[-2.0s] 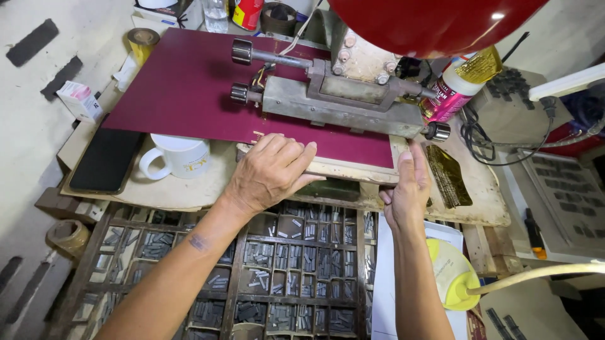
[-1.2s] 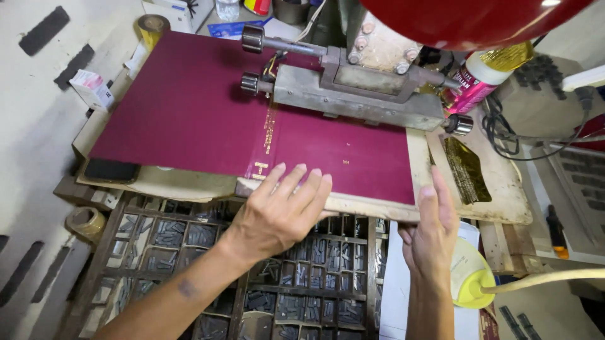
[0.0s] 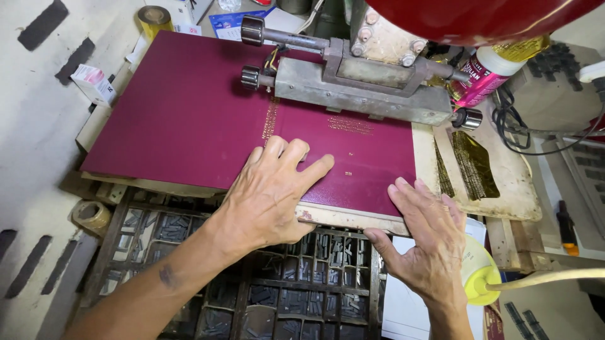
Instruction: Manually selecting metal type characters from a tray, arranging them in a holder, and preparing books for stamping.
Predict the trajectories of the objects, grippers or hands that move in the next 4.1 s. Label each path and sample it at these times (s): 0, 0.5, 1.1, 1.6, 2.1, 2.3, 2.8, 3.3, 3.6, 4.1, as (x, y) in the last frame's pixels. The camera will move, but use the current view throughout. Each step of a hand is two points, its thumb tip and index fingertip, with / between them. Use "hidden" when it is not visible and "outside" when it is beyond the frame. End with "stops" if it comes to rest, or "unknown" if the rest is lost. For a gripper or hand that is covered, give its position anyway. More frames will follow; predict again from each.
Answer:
wooden compartment tray of metal type: (248, 279) (248, 279) (248, 279) (248, 279) (248, 279) (248, 279) (248, 279) (253, 260) (252, 256) (256, 251)
left hand: (311, 220)/(325, 162) (321, 221)/(320, 166) (318, 224)/(317, 173) (318, 225)/(318, 171) (323, 221)/(313, 171) (306, 208)/(316, 173) outside (146, 333)/(154, 326) (144, 335)/(150, 314) outside/(153, 318)
right hand: (367, 230)/(389, 192) (368, 230)/(389, 193) (369, 230)/(390, 193) (369, 231)/(391, 193) (368, 231)/(390, 193) (370, 229)/(392, 189) outside outside outside outside

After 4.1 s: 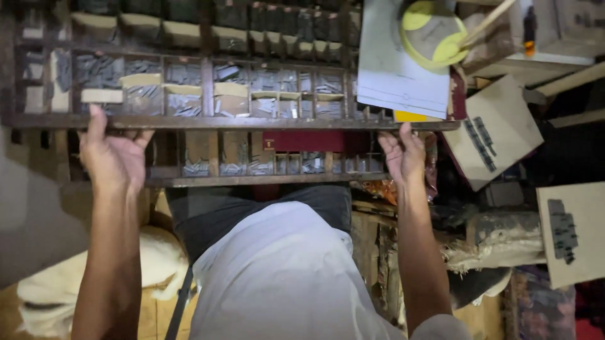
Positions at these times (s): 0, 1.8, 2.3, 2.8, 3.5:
maroon hardbound book with gold lettering: (317, 142) (317, 142) (317, 142) (308, 145) (300, 159)
wooden compartment tray of metal type: (213, 52) (231, 54) stops
yellow gooseneck desk lamp: (435, 36) hidden (450, 53) (451, 35) (451, 35)
stack of white printed papers: (402, 59) hidden (417, 79) (402, 53) (402, 53)

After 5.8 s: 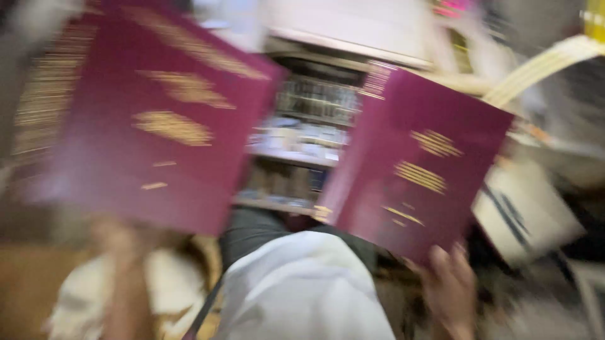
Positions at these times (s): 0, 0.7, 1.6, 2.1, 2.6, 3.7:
maroon book cover with gold lettering: (156, 118) (231, 158) (252, 167) (260, 162) (267, 158) (257, 167)
maroon hardbound book with gold lettering: (416, 165) (411, 183) (393, 195) hidden hidden (389, 177)
left hand: outside (210, 211)/(200, 199) (235, 212)/(240, 199) (245, 219)/(250, 222) (245, 216)/(258, 207) (248, 215)/(243, 195)
right hand: (437, 251)/(437, 234) (439, 260)/(442, 240) (408, 269)/(430, 260) unknown

